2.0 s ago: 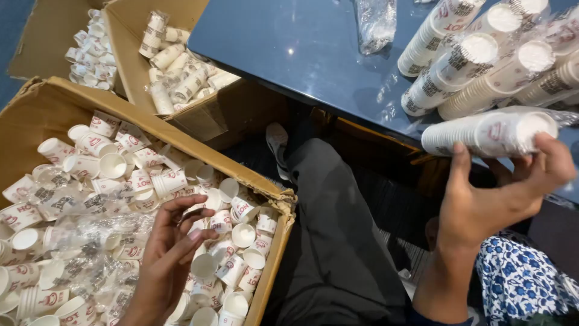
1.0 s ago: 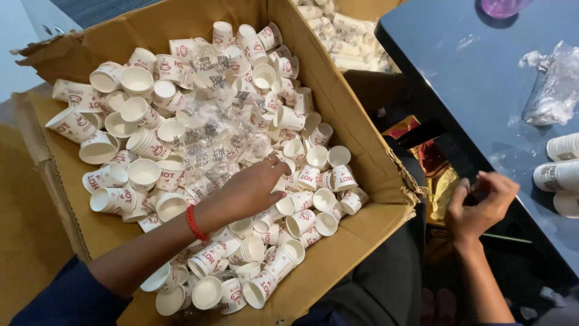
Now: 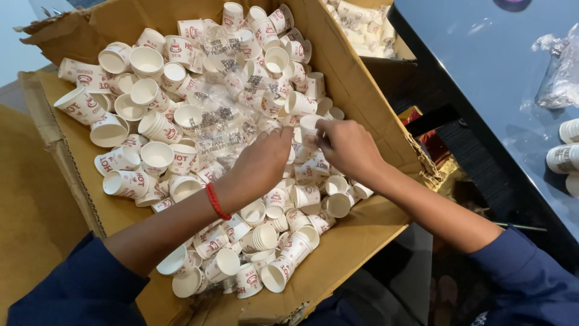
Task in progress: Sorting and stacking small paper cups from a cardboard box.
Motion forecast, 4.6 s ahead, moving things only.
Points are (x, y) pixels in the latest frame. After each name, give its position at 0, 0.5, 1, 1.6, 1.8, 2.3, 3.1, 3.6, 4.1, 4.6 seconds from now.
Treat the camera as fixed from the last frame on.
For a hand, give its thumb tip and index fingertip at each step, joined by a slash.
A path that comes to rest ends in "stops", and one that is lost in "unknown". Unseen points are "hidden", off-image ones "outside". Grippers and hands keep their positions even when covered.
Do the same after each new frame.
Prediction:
tall stack of white paper cups: (286, 150) (294, 142) (299, 140) (293, 141) (293, 141) (299, 146) (279, 152) (291, 150) stops
left hand: (276, 158)/(285, 140) (291, 156)/(298, 123) (284, 151)/(302, 119) (287, 156)/(296, 122) (288, 156)/(296, 121) (292, 165)/(304, 130) (262, 166)/(277, 126) (275, 163)/(289, 110) (286, 166)/(310, 124) (292, 172)/(283, 123)
right hand: (311, 143)/(319, 140) (298, 148)/(299, 154) (271, 232)/(240, 235) (305, 174)/(307, 172) (291, 196)/(279, 186) (295, 200)/(274, 196) (295, 190)/(286, 171) (291, 147)/(299, 124) (302, 149)/(304, 125) (307, 140)/(297, 129)

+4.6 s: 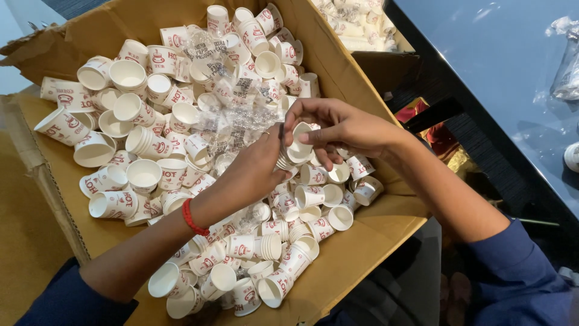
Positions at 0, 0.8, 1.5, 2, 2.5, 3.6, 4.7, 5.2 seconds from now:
tall stack of white paper cups: (291, 150) (291, 136) (292, 143) (284, 158) (286, 149) (284, 140) (284, 157) (290, 151)
left hand: (290, 175)/(279, 124) (298, 156)/(291, 101) (294, 162)/(294, 130) (277, 177)/(277, 132) (285, 166)/(286, 130) (280, 164)/(281, 118) (263, 176)/(276, 127) (277, 172)/(286, 122)
right hand: (302, 142)/(291, 131) (310, 111)/(298, 115) (317, 172)/(309, 175) (300, 130)/(302, 125) (311, 127)/(305, 118) (305, 131)/(299, 117) (291, 141)/(294, 132) (299, 119)/(299, 126)

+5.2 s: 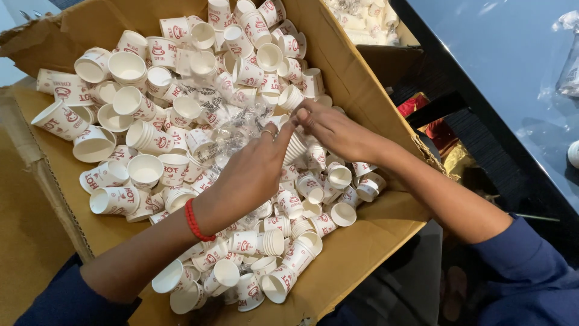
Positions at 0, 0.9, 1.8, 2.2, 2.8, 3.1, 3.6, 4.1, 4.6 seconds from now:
tall stack of white paper cups: (291, 148) (291, 158) (290, 116) (302, 119) (295, 110) (298, 112) (296, 119) (298, 141) (308, 121)
left hand: (278, 169)/(288, 118) (285, 181)/(284, 132) (289, 148)/(280, 81) (306, 150)/(293, 85) (305, 142)/(281, 75) (308, 145)/(288, 78) (303, 150)/(285, 77) (296, 167)/(301, 106) (292, 114)/(299, 100)
right hand: (302, 115)/(301, 123) (311, 117)/(316, 112) (321, 134)/(318, 138) (290, 266)/(255, 247) (262, 215)/(252, 199) (302, 231)/(269, 223) (298, 193)/(304, 176) (337, 90)/(329, 86) (356, 92)/(318, 76)

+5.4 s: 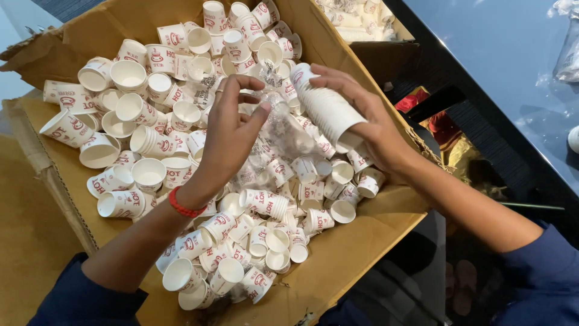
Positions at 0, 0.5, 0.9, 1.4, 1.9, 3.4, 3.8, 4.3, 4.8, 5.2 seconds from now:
tall stack of white paper cups: (327, 107) (332, 101) (333, 101) (338, 97) (324, 110) (351, 203) (365, 200) (343, 178) (310, 163) (320, 157)
clear printed plastic sleeve: (276, 131) (276, 131) (269, 133) (275, 134) (284, 132) (290, 120) (293, 101) (305, 110) (299, 148) (314, 146)
left hand: (268, 104)/(260, 90) (259, 118)/(251, 100) (249, 120)/(250, 100) (263, 94)/(233, 75) (259, 99)/(246, 90) (310, 185)/(344, 158) (311, 191)/(344, 164) (325, 194)/(350, 173) (344, 233)/(367, 219) (343, 238)/(374, 222)
right hand: (336, 125)/(310, 86) (346, 113)/(318, 76) (345, 113)/(319, 76) (386, 113)/(325, 66) (344, 126)/(304, 88) (349, 225)/(352, 163) (385, 219)/(353, 158) (351, 205)/(358, 163) (345, 186)/(357, 163) (351, 171)/(356, 153)

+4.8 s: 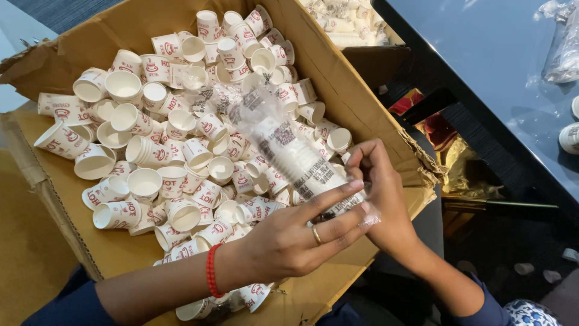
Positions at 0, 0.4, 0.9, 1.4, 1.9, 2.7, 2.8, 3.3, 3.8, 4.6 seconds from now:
tall stack of white paper cups: (306, 168) (316, 161) (328, 170) (317, 176) (318, 185) (319, 189) (312, 176) (311, 160) (434, 207) outside
clear printed plastic sleeve: (294, 154) (309, 152) (328, 170) (320, 174) (318, 185) (319, 189) (312, 176) (311, 160) (434, 207) outside
left hand: (341, 236)/(363, 222) (340, 242)/(370, 225) (326, 204)/(302, 139) (324, 206)/(318, 181) (321, 214)/(320, 175) (320, 212)/(326, 170) (322, 199)/(319, 166) (269, 134)/(269, 125) (306, 191)/(303, 141) (267, 188)/(264, 159)
right hand: (341, 189)/(353, 166) (347, 175)/(352, 156) (366, 159)/(367, 155) (354, 208)/(365, 171) (321, 207)/(335, 182) (323, 210)/(340, 178) (328, 205)/(357, 171) (336, 197)/(353, 155) (455, 236)/(427, 183) (518, 167)/outside

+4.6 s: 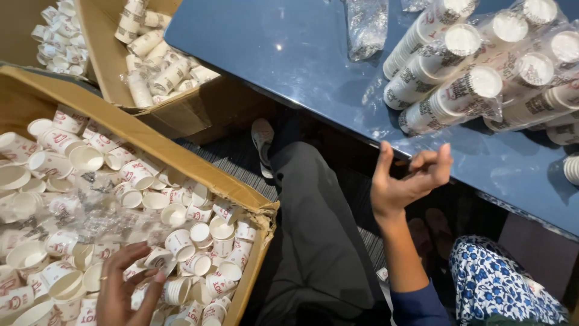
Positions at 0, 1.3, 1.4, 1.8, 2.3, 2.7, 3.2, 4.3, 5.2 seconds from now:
short stack of white paper cups: hidden (187, 232) (187, 232) (183, 228) (158, 230) (168, 228) (166, 232) (146, 239) (154, 245)
white paper cup with red print: hidden hidden hidden hidden (153, 226) (136, 221) (127, 233) (109, 261) (117, 267)
left hand: (161, 274)/(144, 249) (206, 297)/(193, 257) (201, 291)/(186, 252) (180, 264)/(155, 231) (159, 245)/(122, 229) (164, 247)/(138, 228) (160, 247)/(124, 224) (135, 270)/(101, 258) (140, 277)/(111, 262)
right hand: (376, 146)/(437, 144) (234, 227)/(211, 212) (229, 229)/(210, 219) (187, 248)/(167, 229) (150, 256)/(131, 232) (141, 215)/(133, 205) (127, 225)/(149, 218) (175, 263)/(159, 258) (209, 271)/(188, 278)

